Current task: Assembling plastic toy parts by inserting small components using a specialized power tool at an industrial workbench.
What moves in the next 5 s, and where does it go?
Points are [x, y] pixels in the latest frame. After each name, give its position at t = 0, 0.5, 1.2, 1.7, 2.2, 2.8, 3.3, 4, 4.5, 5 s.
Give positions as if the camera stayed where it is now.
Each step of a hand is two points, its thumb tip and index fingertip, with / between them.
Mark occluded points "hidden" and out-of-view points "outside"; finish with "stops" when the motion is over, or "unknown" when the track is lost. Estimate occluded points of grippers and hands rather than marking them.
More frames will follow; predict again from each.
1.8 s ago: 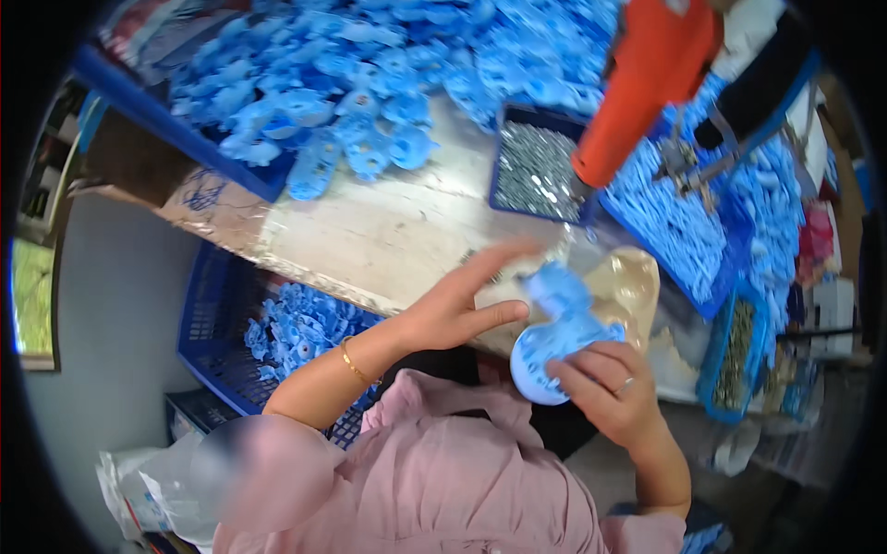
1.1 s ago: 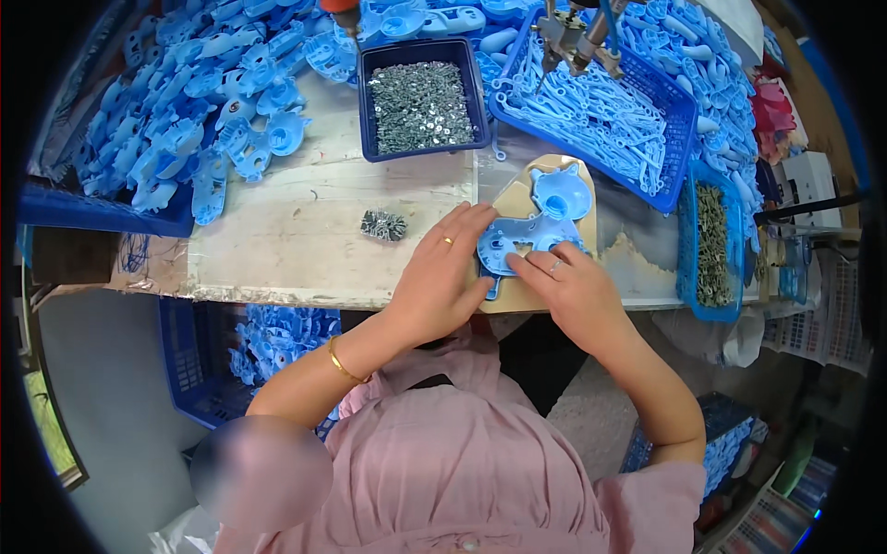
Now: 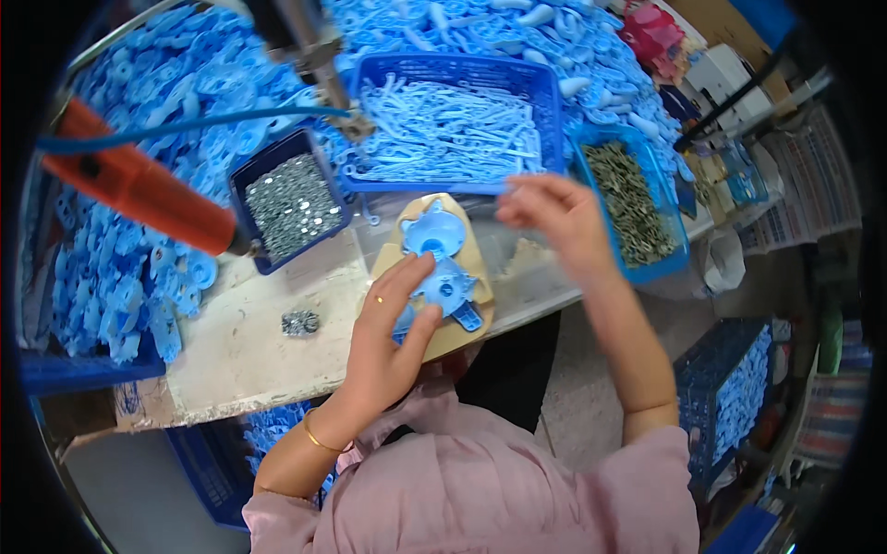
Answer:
blue cat-shaped toy body shell: [438, 269] [425, 267] [425, 267] [425, 267] [425, 267] [432, 279] [431, 280] [416, 289] stops
orange electric screwdriver: [139, 187] [139, 187] [139, 187] [139, 187] [139, 187] [139, 187] [139, 187] [139, 187] [188, 133] [231, 157]
thin blue plastic link rod: [485, 190] [434, 283] [470, 287] [467, 294] [451, 297] [418, 291] stops
small metal spring: hidden [634, 210] [576, 225] [478, 281] [460, 292] [452, 275] hidden hidden hidden hidden
left hand: [443, 316]/[443, 274] [434, 279]/[455, 267] [471, 295]/[473, 290] [475, 299]/[458, 286] [454, 311]/[449, 304] [402, 308]/[389, 280] [406, 311]/[399, 308] [375, 287]/[367, 285] [315, 227]/[303, 218] [342, 259]/[328, 259]
right hand: [517, 195]/[505, 181] [638, 210]/[639, 205] [577, 208]/[561, 207] [482, 276]/[473, 273] [463, 305]/[451, 280] [452, 286]/[448, 265] [457, 278]/[449, 266] [165, 173]/[156, 103] [183, 182]/[191, 126] [236, 220]/[224, 169]

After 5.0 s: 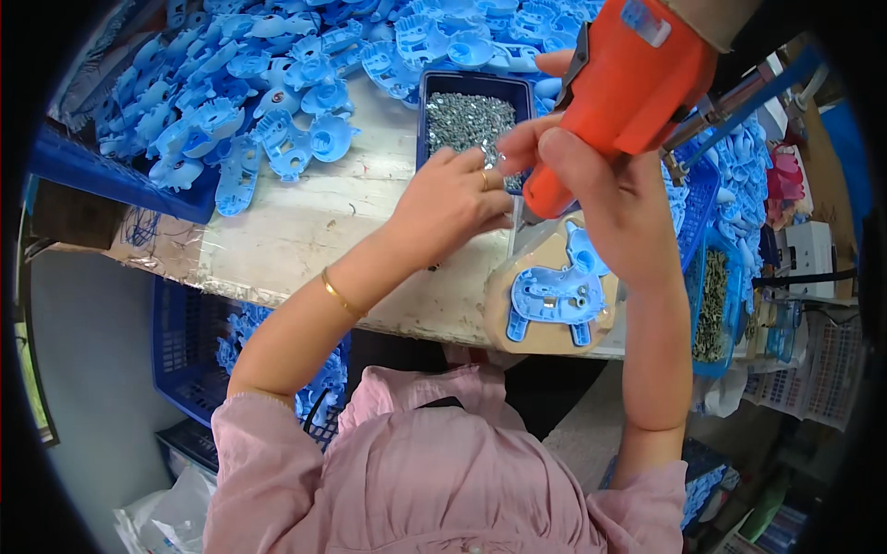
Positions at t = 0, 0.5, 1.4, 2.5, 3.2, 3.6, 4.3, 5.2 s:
blue cat-shaped toy body shell: [564, 287] [564, 287] [549, 300] [573, 289] [578, 278] [578, 277] [398, 390] hidden
orange electric screwdriver: [617, 97] [676, 162] [643, 198] [414, 57] stops
black auto-feed screwdriver: [735, 76] hidden hidden [673, 49] [753, 217] [742, 209] outside outside
blue plastic toy leg: hidden hidden hidden hidden hidden hidden [729, 201] [611, 301]
left hand: [507, 221]/[494, 213] [542, 285]/[527, 269] [536, 325]/[540, 256] [550, 329]/[560, 293] [556, 328]/[564, 306] [557, 324]/[564, 304] [338, 431]/[341, 404] [578, 347]/[614, 339]
right hand: [547, 138]/[541, 77] [605, 195]/[578, 145] [572, 224]/[566, 201] unknown

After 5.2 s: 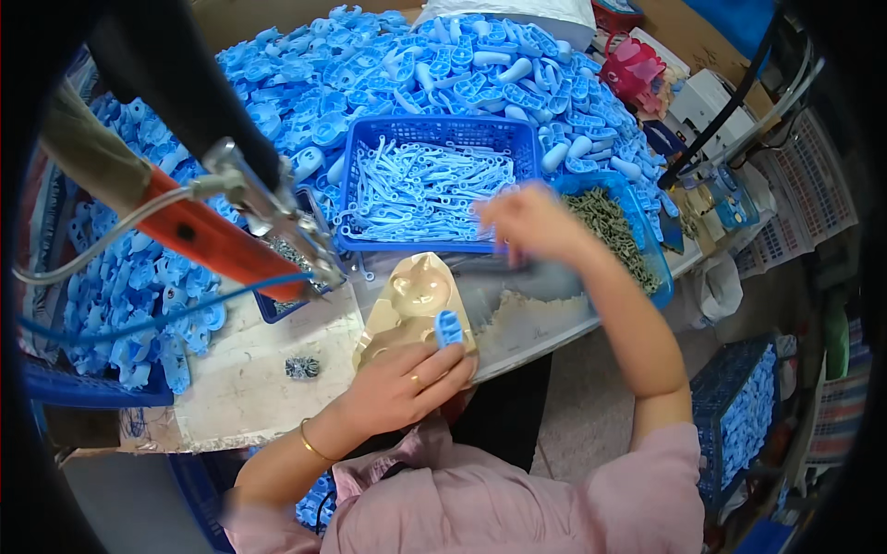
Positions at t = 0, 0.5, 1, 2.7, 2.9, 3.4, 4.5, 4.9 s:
thin blue plastic link rod: hidden hidden hidden hidden hidden [477, 213] [443, 333] [458, 343]
small metal spring: hidden hidden hidden hidden hidden hidden [624, 227] [518, 292]
blue plastic toy leg: [449, 331] [384, 371] [394, 370] [396, 390] stops
blue plastic toy leg: hidden [589, 82] [457, 355] hidden hidden [460, 367] stops
left hand: [449, 384]/[469, 363] [391, 409]/[391, 393] [398, 403]/[398, 377] [404, 386]/[378, 326] [405, 387]/[382, 327] [406, 388]/[392, 332] [434, 343]/[435, 333] [457, 349]/[451, 343]
right hand: [484, 206]/[501, 229] [575, 102]/[570, 85] [455, 349]/[444, 330] [445, 371]/[414, 361] [446, 372]/[414, 362] [475, 209]/[478, 200] [623, 226]/[629, 221] [531, 291]/[522, 285]

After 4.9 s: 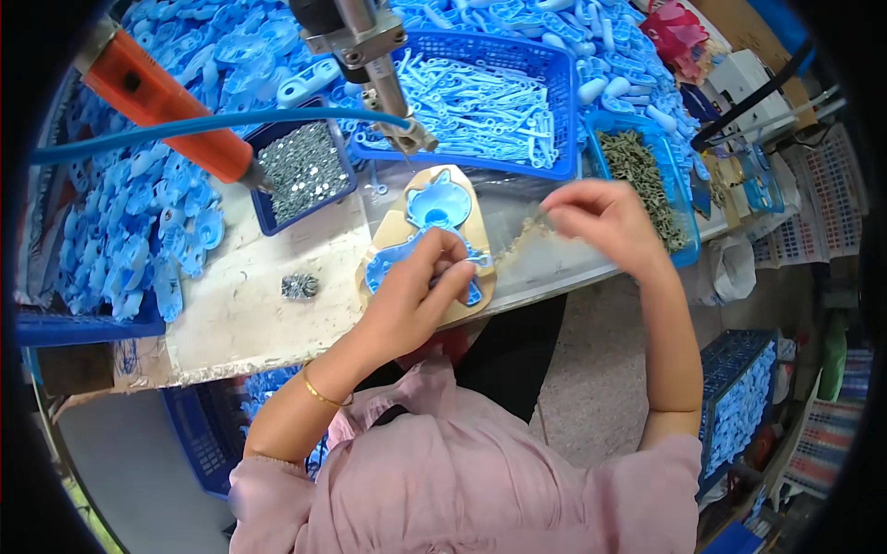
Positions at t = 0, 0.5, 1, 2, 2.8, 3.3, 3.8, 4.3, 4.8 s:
blue cat-shaped toy body shell: [423, 241] [423, 241] [423, 241] [434, 250] [417, 262] [388, 265] stops
orange electric screwdriver: [166, 111] [166, 111] [166, 111] [166, 111] [166, 111] [192, 85] [241, 86] [251, 98] [277, 122]
thin blue plastic link rod: [471, 260] [470, 280] [470, 293] [421, 263] [418, 265] [409, 267] stops
small metal spring: [539, 216] [479, 267] [482, 281] [456, 249] hidden hidden hidden hidden hidden
left hand: [468, 269]/[461, 264] [472, 283]/[458, 275] [468, 295]/[457, 280] [405, 279]/[396, 257] [409, 276]/[396, 256] [325, 193]/[321, 179] [328, 178]/[324, 173] [376, 237]/[366, 230] [400, 255]/[381, 252]
right hand: [553, 216]/[544, 209] [487, 262]/[478, 263] [487, 274]/[476, 275] [459, 257]/[451, 237] [321, 204]/[319, 169] [188, 126]/[204, 71] [257, 129]/[259, 97] [269, 148]/[263, 128] [279, 183]/[284, 158]

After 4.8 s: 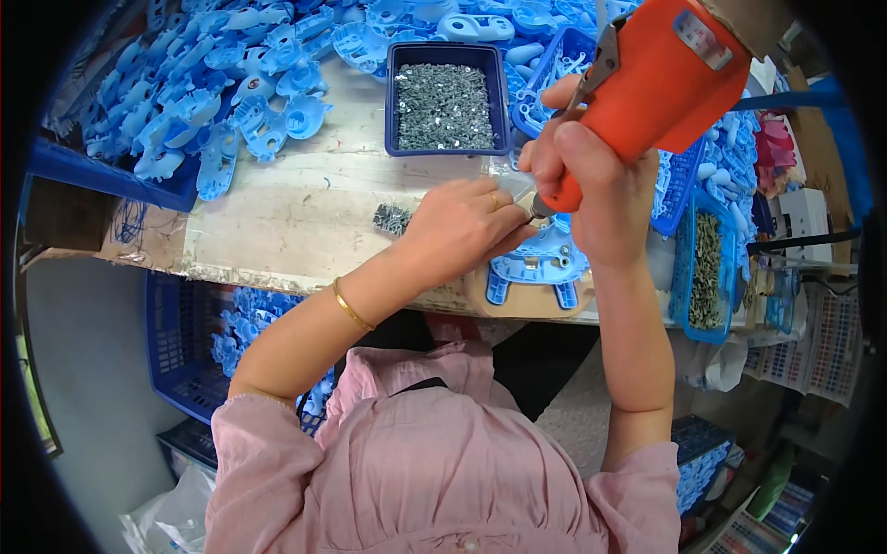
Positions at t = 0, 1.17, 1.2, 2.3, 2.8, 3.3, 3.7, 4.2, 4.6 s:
blue cat-shaped toy body shell: [543, 253] [528, 263] [528, 264] [574, 245] [570, 243] [579, 247] [352, 363] hidden hidden
orange electric screwdriver: [649, 97] [615, 147] [615, 148] outside stops
black auto-feed screwdriver: hidden hidden hidden [653, 36] [714, 144] [662, 115] outside stops
blue plastic toy leg: hidden hidden hidden hidden hidden hidden [710, 172] [677, 197] [603, 265]
left hand: [527, 237]/[511, 226] [513, 285]/[510, 227] [513, 284]/[510, 227] [530, 300]/[546, 268] [540, 288]/[548, 266] [537, 287]/[544, 275] [302, 397]/[298, 375] [465, 342]/[505, 310] [554, 311]/[593, 302]
right hand: [549, 125]/[540, 100] [539, 174]/[530, 163] [539, 173]/[530, 167] unknown

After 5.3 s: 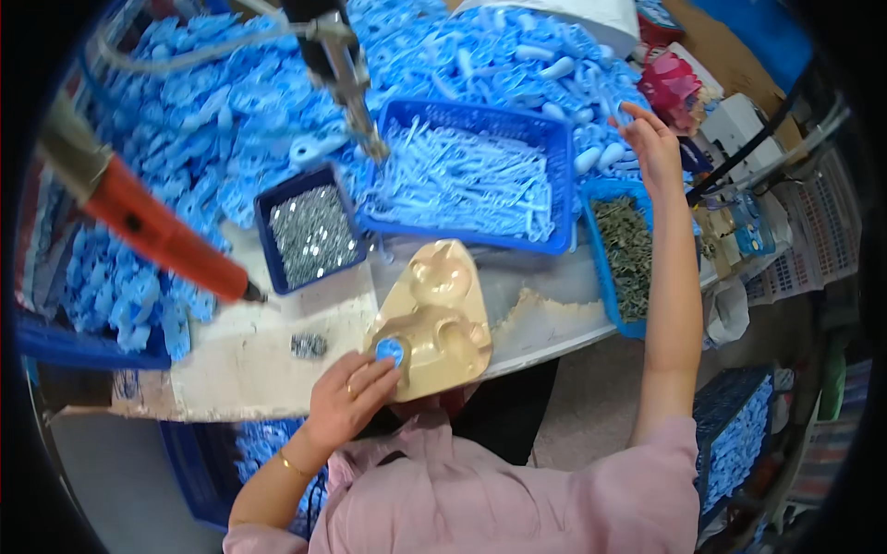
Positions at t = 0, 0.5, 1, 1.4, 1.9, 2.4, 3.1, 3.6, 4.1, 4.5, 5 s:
blue cat-shaped toy body shell: [186, 295] [186, 295] [204, 300] [362, 360] [409, 331] [434, 314] [441, 315] [433, 306] stops
thin blue plastic link rod: hidden hidden hidden hidden hidden hidden hidden [468, 330] [463, 342] [478, 352] [485, 341]
small metal spring: hidden hidden hidden hidden hidden hidden hidden hidden [637, 258] [615, 259] [501, 336]
blue plastic toy leg: [389, 353] [395, 363] [396, 374] [396, 374] [396, 374] [396, 374] hidden hidden hidden hidden hidden
blue plastic toy leg: [622, 118] [475, 346] [465, 349] [470, 357] stops
left hand: [388, 387]/[399, 370] [391, 381]/[391, 358] [238, 315]/[225, 308] [435, 394]/[416, 388] [413, 369]/[385, 314] [407, 366]/[389, 308] [417, 359]/[408, 311] [447, 350]/[457, 321] [448, 353]/[454, 343] [470, 359]/[470, 350] [483, 348]/[474, 339]
right hand: [635, 122]/[626, 110] [482, 332]/[465, 340] [445, 330]/[433, 327] [470, 312]/[457, 308] [457, 355]/[433, 341] [459, 359]/[423, 348] [543, 178]/[538, 173] [516, 307]/[510, 294] [637, 251]/[636, 252] [621, 255]/[617, 255] [511, 335]/[501, 334]

